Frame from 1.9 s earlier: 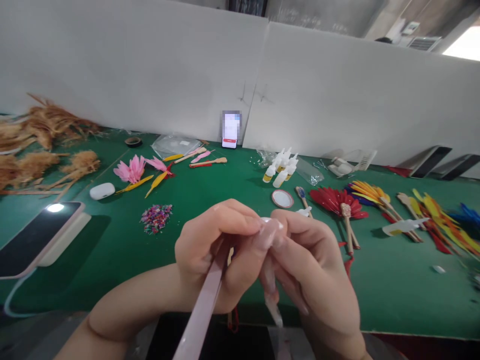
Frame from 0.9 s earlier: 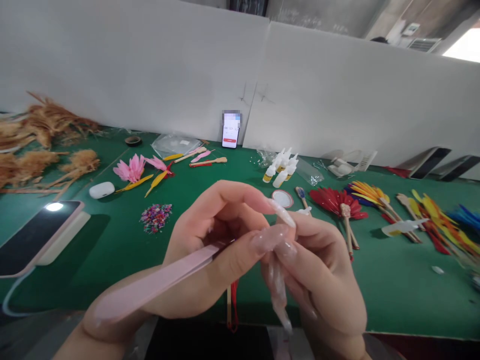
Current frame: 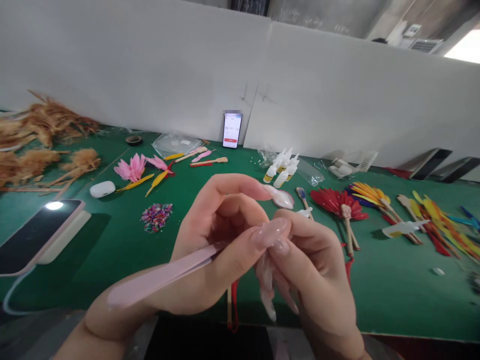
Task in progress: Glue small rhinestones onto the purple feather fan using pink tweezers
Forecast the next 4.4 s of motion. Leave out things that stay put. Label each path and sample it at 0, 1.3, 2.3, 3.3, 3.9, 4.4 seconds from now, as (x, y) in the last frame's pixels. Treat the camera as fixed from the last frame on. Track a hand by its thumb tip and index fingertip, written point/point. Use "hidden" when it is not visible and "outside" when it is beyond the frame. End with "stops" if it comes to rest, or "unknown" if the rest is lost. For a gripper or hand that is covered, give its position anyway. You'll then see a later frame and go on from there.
pink tweezers: (180, 269) (196, 269) (190, 193) (189, 202) (214, 248) (209, 281)
left hand: (281, 221)/(270, 200) (284, 226)/(296, 209) (243, 161)/(247, 196) (254, 185)/(253, 174) (269, 226)/(254, 221) (281, 253)/(264, 258)
right hand: (262, 229)/(272, 266) (252, 225)/(266, 260) (270, 189)/(293, 230) (271, 188)/(280, 235) (285, 202)/(277, 254) (274, 210)/(275, 263)

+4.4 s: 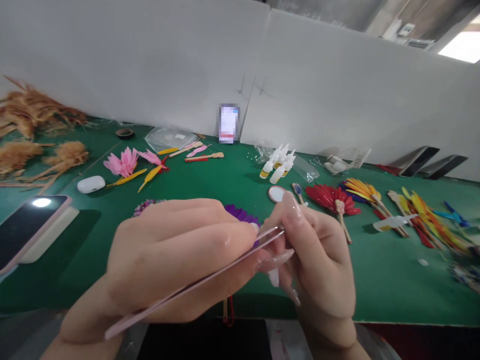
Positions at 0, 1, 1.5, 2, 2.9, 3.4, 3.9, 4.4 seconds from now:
pink tweezers: (203, 281) (205, 303) (271, 247) (276, 245) (266, 288) (276, 264) (278, 260) (209, 278)
left hand: (280, 248)/(263, 255) (291, 273)/(289, 287) (263, 252)/(268, 266) (272, 264)/(266, 259) (271, 276)/(270, 290) (268, 262)/(279, 295) (257, 257)/(267, 280) (283, 272)/(254, 290)
right hand: (273, 203)/(274, 260) (286, 203)/(283, 257) (281, 209)/(288, 256) (279, 212)/(281, 255) (299, 209)/(294, 258) (296, 216)/(293, 266) (293, 218)/(285, 264) (296, 235)/(293, 287)

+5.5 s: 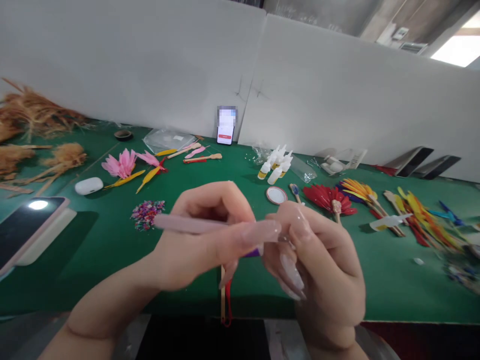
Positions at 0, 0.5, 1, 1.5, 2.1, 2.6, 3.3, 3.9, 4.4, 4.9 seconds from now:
pink tweezers: (216, 229) (203, 284) (197, 290) (199, 259) (209, 228) (223, 218) (223, 216) (215, 228) (211, 286) (204, 291)
right hand: (290, 215)/(298, 271) (288, 215)/(296, 271) (273, 217)/(283, 267) (302, 225)/(277, 250) (288, 225)/(276, 248) (298, 226)/(283, 252) (296, 227)/(284, 247) (307, 217)/(286, 251) (295, 220)/(288, 264) (289, 225)/(291, 262)

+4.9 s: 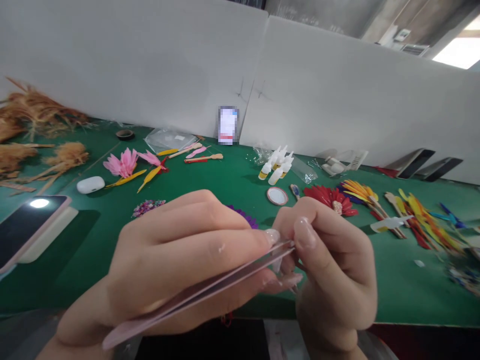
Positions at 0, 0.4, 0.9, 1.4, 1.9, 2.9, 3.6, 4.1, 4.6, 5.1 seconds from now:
pink tweezers: (209, 289) (199, 288) (192, 298) (194, 305) (192, 304) (209, 290) (116, 257) (66, 263) (96, 263) (128, 324)
right hand: (292, 225)/(293, 261) (277, 230)/(288, 270) (275, 237)/(283, 270) (274, 235)/(283, 272) (280, 239)/(283, 283) (289, 216)/(285, 240) (143, 208)/(170, 222) (133, 211)/(138, 205) (142, 207)/(152, 228) (165, 260)/(194, 293)

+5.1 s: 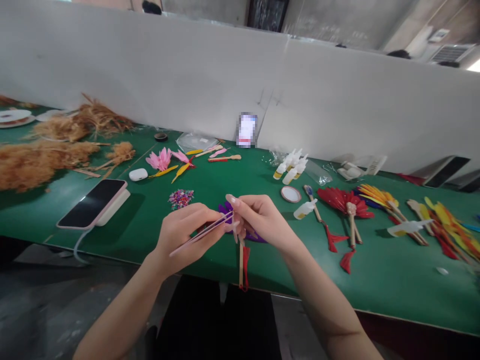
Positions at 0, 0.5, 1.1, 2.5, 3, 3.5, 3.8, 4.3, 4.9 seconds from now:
pink tweezers: (202, 234) (222, 251) (240, 229) (252, 221) (255, 217) (261, 217) (260, 218) (259, 219) (263, 223)
glue bottle with yellow label: (305, 210) (305, 210) (307, 208) hidden (311, 172) (312, 177) (312, 178) (303, 177) (323, 192)
left hand: (227, 223)/(226, 228) (245, 236)/(252, 242) (253, 220)/(237, 242) (249, 219)/(257, 227) (251, 214)/(259, 219) (258, 214)/(264, 218) (257, 216)/(263, 220) (256, 217)/(261, 220) (260, 223)/(264, 226)
right hand: (227, 195)/(235, 228) (270, 203)/(262, 243) (297, 211)/(313, 204) unknown

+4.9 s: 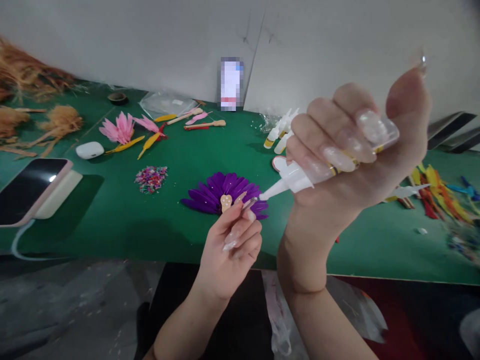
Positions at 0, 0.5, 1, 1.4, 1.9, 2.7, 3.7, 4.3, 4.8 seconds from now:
pink tweezers: (242, 209) (250, 214) (257, 216) (259, 216) (258, 217) (260, 218) (262, 220) (249, 229) (99, 139)
glue bottle with yellow label: (337, 160) (341, 167) (351, 172) (347, 175) (348, 175) (349, 174) (353, 176) (378, 146) (363, 179)
small rhinestone: hidden (267, 203) (274, 205) (276, 206) (276, 207) (277, 208) (280, 210) (271, 222) hidden
left hand: (240, 207)/(242, 216) (251, 207)/(255, 221) (260, 207)/(262, 224) (262, 208)/(262, 227) (264, 210)/(261, 228) (264, 212)/(265, 231) (265, 214)/(265, 232) (250, 218)/(244, 243) (115, 137)/(53, 113)
right hand: (351, 33)/(372, 137) (394, 91)/(364, 131) (414, 95)/(400, 133) (416, 107)/(422, 139) (412, 111)/(431, 136) (395, 107)/(415, 132) (397, 106)/(408, 138) outside/(402, 126) (376, 168)/(368, 167)

